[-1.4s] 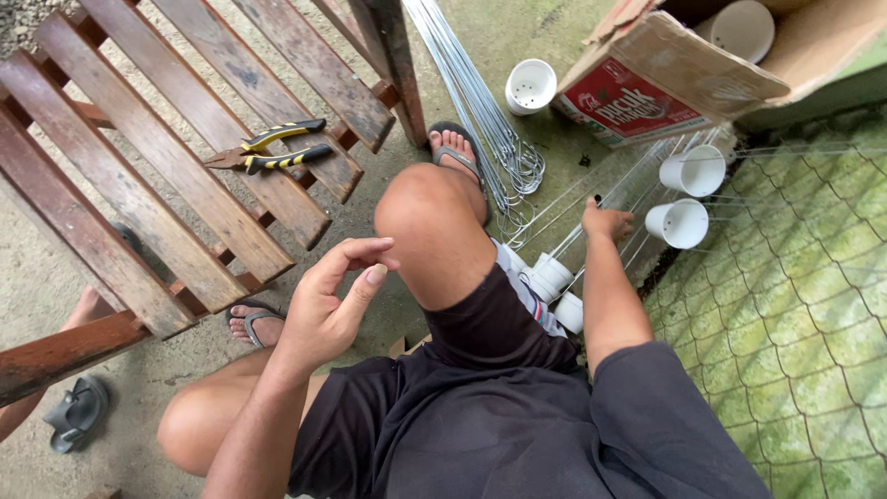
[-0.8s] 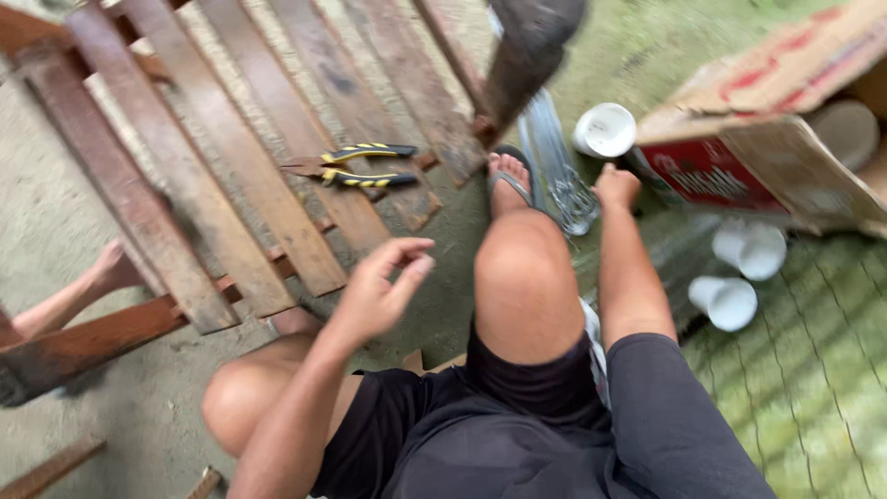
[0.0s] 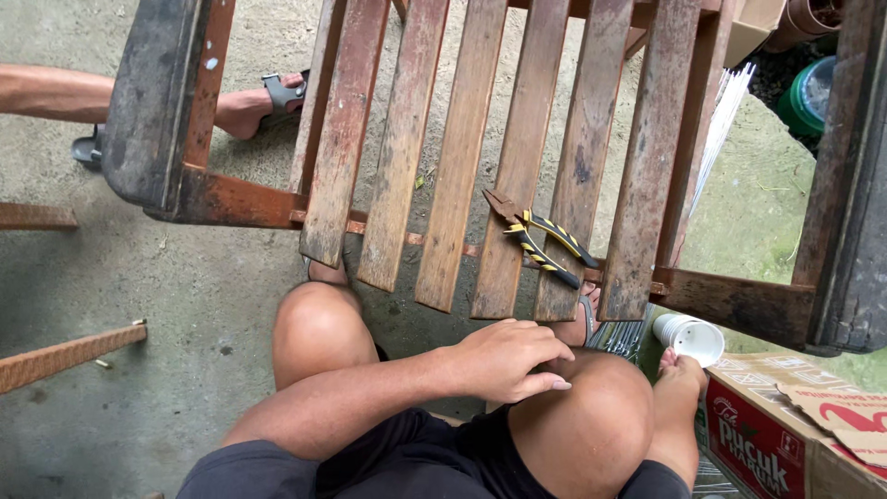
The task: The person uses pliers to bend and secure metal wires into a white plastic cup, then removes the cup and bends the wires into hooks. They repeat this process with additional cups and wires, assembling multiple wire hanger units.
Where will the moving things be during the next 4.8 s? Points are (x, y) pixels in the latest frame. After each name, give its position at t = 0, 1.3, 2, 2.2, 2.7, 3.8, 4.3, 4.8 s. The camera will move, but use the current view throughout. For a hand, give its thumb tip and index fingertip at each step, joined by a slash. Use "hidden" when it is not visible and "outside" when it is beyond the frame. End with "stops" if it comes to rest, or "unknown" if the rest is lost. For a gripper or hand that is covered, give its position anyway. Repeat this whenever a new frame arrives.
white plastic cup with holes: (696, 341) (416, 179) (347, 141) (339, 133) (272, 179) stops
left hand: (562, 391)/(564, 363) (537, 367)/(525, 336) (535, 353)/(535, 336) (528, 355)/(518, 329) (524, 376)/(517, 333) (486, 402)/(508, 388) outside/(642, 471) (642, 490)/(647, 454)
right hand: (690, 335)/(679, 338) (479, 172)/(483, 169) (404, 146)/(416, 146) (391, 141)/(400, 144) (480, 273)/(485, 249) (568, 386)/(582, 381) (583, 374)/(600, 369) (586, 363)/(599, 371)

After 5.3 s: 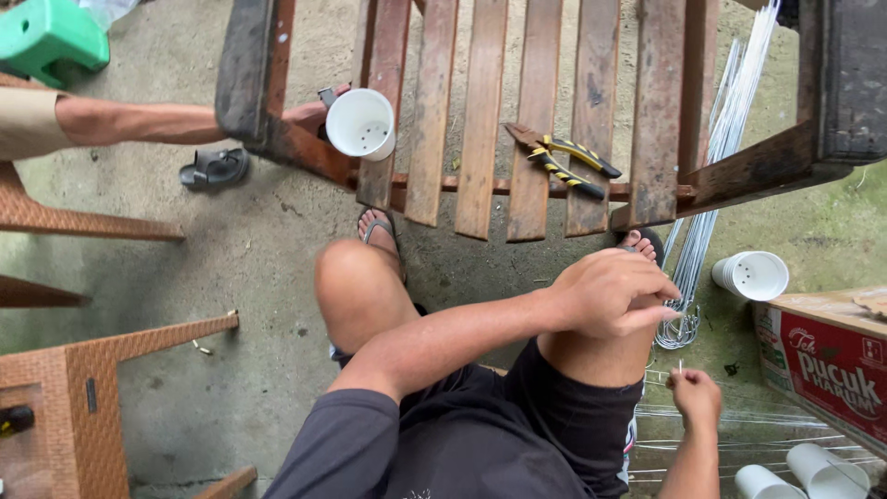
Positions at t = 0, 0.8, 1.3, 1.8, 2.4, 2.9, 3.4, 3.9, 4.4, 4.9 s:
three-strand wire hanger with hook: (689, 284) (754, 278) outside (618, 87) (560, 177) (561, 213) (534, 235) (517, 231) (477, 220) (474, 232)
left hand: (670, 317)/(670, 300) (573, 261)/(580, 250) (695, 236)/(790, 190) (577, 156)/(630, 94) (552, 157)/(584, 116) (565, 222)/(583, 179) (526, 209)/(558, 168) (515, 219)/(533, 167) (479, 178)/(478, 147) (481, 198)/(467, 175)

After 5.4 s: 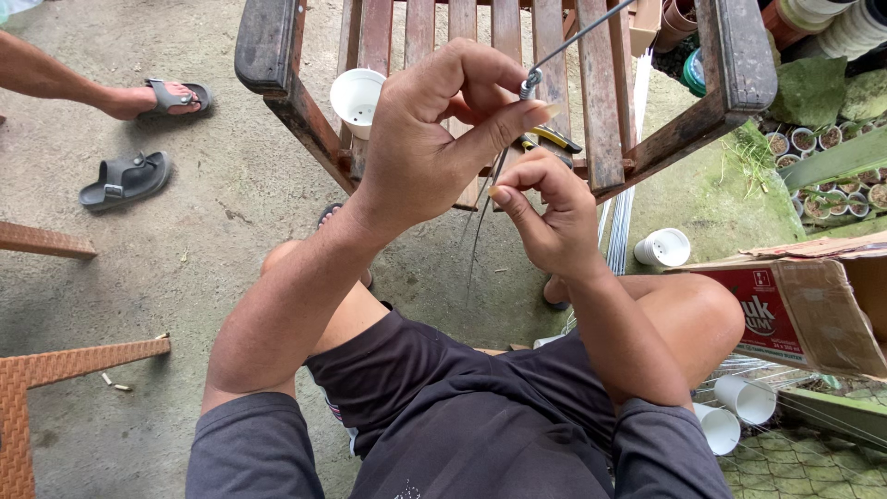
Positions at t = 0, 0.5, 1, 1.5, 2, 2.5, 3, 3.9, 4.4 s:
three-strand wire hanger with hook: (500, 155) (491, 159) (487, 159) (483, 152) (471, 142) (473, 148) (461, 151) (442, 139) (445, 126)
left hand: (533, 116)/(520, 92) (516, 125)/(522, 87) (507, 117)/(509, 89) (498, 114)/(507, 68) (486, 100)/(494, 68) (495, 105)/(497, 83) (480, 108)/(476, 82) (449, 92)/(448, 64) (439, 72)/(443, 37)
right hand: (493, 191)/(503, 187) (480, 196)/(493, 190) (484, 190)/(495, 185) (484, 189)/(494, 186) (485, 189)/(493, 179) (476, 199)/(490, 192) (451, 189)/(463, 185) (456, 203)/(463, 195) (466, 235)/(465, 225)

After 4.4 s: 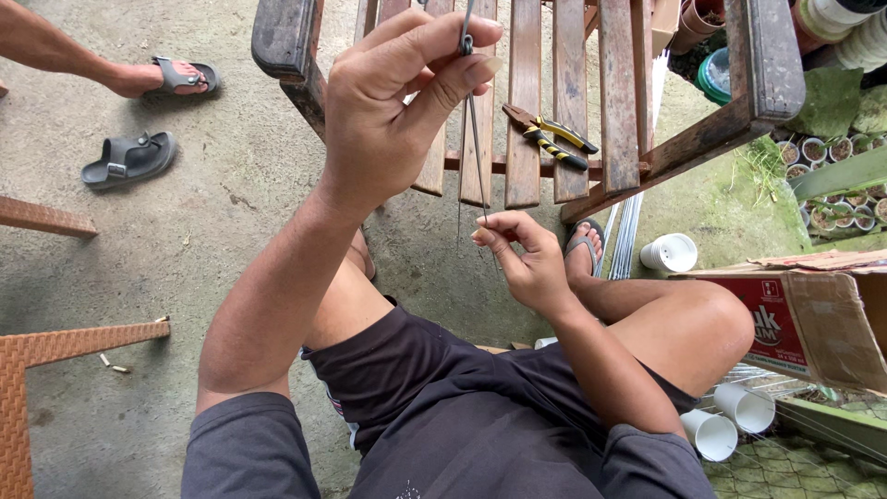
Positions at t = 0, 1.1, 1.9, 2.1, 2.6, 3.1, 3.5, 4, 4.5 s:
three-strand wire hanger with hook: (473, 125) (477, 128) (552, 107) (556, 113) (522, 163) (501, 162) (489, 169) (477, 174) (491, 166)
left hand: (478, 71)/(487, 36) (479, 47)/(490, 22) (524, 191)/(558, 130) (533, 203)/(573, 150) (522, 248)/(542, 220) (483, 221)/(505, 222) (477, 230)/(497, 231) (469, 228)/(488, 238) (469, 228)/(480, 238)
right hand: (482, 234)/(482, 224) (482, 265)/(479, 256) (556, 111)/(550, 97) (595, 9)/(584, 18) (510, 76)/(506, 79) (496, 88)/(492, 88) (486, 101)/(485, 100) (474, 143)/(479, 136) (488, 151)/(492, 144)

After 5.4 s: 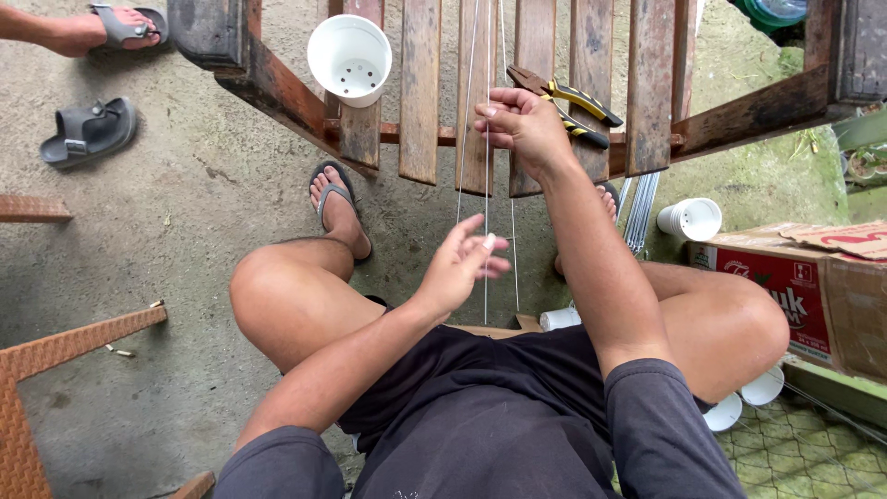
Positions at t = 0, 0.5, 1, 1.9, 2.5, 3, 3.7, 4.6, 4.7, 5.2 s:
three-strand wire hanger with hook: (488, 125) (491, 150) (499, 153) (505, 121) (497, 114) (477, 132) (532, 84) (513, 90) (510, 96) (460, 92)
yellow and black pliers: (565, 105) (550, 104) (574, 92) (614, 89) stops
left hand: (486, 239)/(480, 215) (490, 269)/(493, 242) (502, 284)/(511, 256) (513, 284)/(527, 262) (479, 313)/(492, 295) (433, 332)/(442, 324) (422, 286)/(421, 252) outside outside outside
right hand: (489, 107)/(491, 95) (553, 128)/(582, 88) (581, 115)/(612, 80) (504, 59)/(495, 64) (503, 10)/(495, 6) (491, 39)/(484, 42) (553, 30)/(531, 17) (512, 173)/(503, 156) (509, 169)/(501, 151) (499, 164)/(493, 155)

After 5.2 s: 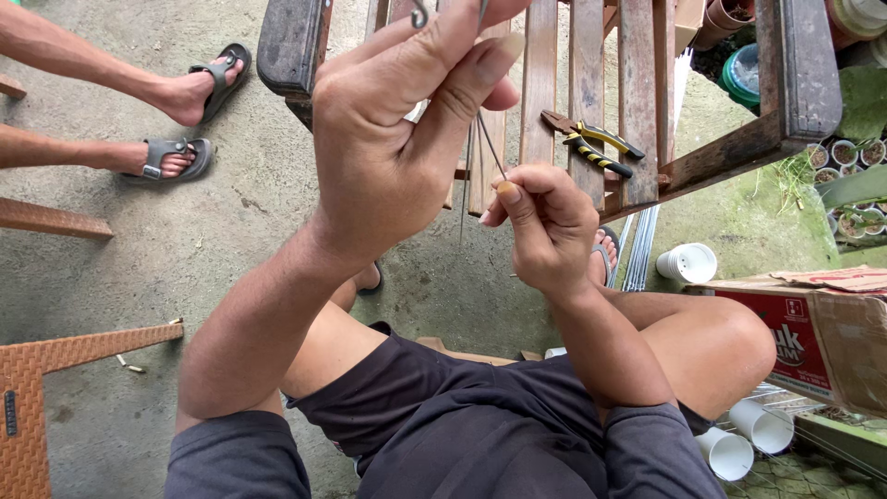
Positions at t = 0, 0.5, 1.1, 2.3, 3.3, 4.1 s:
three-strand wire hanger with hook: (481, 132) (478, 128) (500, 132) (570, 196) (523, 160) (524, 177)
left hand: (496, 55)/outside (479, 10)/outside (458, 105)/(497, 41) (557, 268)/(581, 241) (495, 245)/(529, 248) (492, 235)/(522, 247)
right hand: (507, 192)/(502, 186) (483, 244)/(481, 234) (500, 255)/(491, 246) (553, 87)/(546, 92) (515, 101)/(511, 102) (530, 150)/(521, 144)

